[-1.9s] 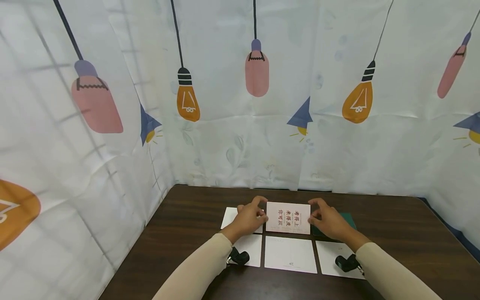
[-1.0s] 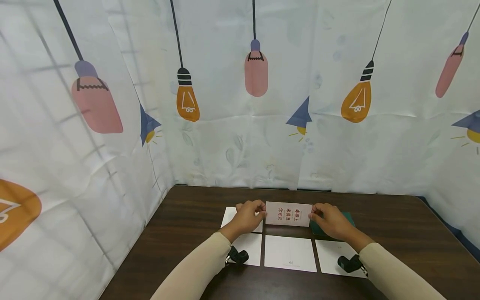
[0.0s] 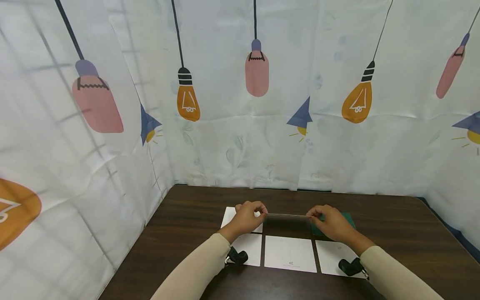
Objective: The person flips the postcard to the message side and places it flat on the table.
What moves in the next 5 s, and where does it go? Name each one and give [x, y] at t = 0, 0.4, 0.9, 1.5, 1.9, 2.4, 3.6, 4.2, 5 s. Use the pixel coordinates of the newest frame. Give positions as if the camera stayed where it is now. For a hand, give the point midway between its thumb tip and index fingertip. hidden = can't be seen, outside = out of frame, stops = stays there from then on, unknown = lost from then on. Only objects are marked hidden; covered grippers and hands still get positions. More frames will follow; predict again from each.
left hand: [260, 217] [259, 217] [258, 216] [261, 219] [261, 221] [260, 224] [261, 226] [266, 224] [282, 225]
right hand: [303, 221] [303, 223] [303, 223] [301, 224] [301, 226] [300, 228] [299, 230] [305, 225] [325, 223]

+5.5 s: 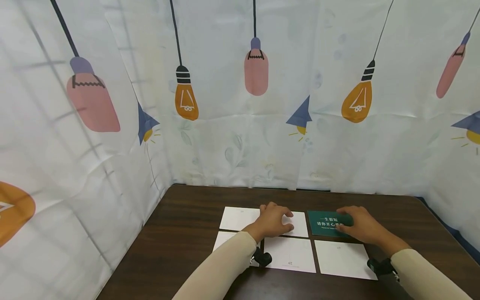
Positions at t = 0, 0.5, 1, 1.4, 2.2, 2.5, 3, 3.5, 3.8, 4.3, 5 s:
left hand: [288, 224] [296, 225] [301, 224] [303, 222] [306, 223] [306, 223] [307, 220] [307, 218] [306, 221] stops
right hand: [332, 223] [340, 223] [344, 224] [343, 225] [343, 225] [343, 224] [347, 218] [352, 221] [353, 226] [352, 225] [355, 229]

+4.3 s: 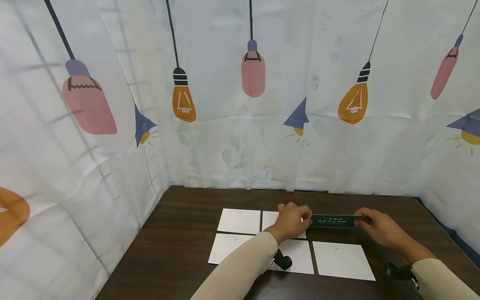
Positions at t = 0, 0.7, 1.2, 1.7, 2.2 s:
left hand: [305, 223] [305, 225] [308, 230] stops
right hand: [350, 225] [352, 230] [350, 229] [348, 232] [347, 236]

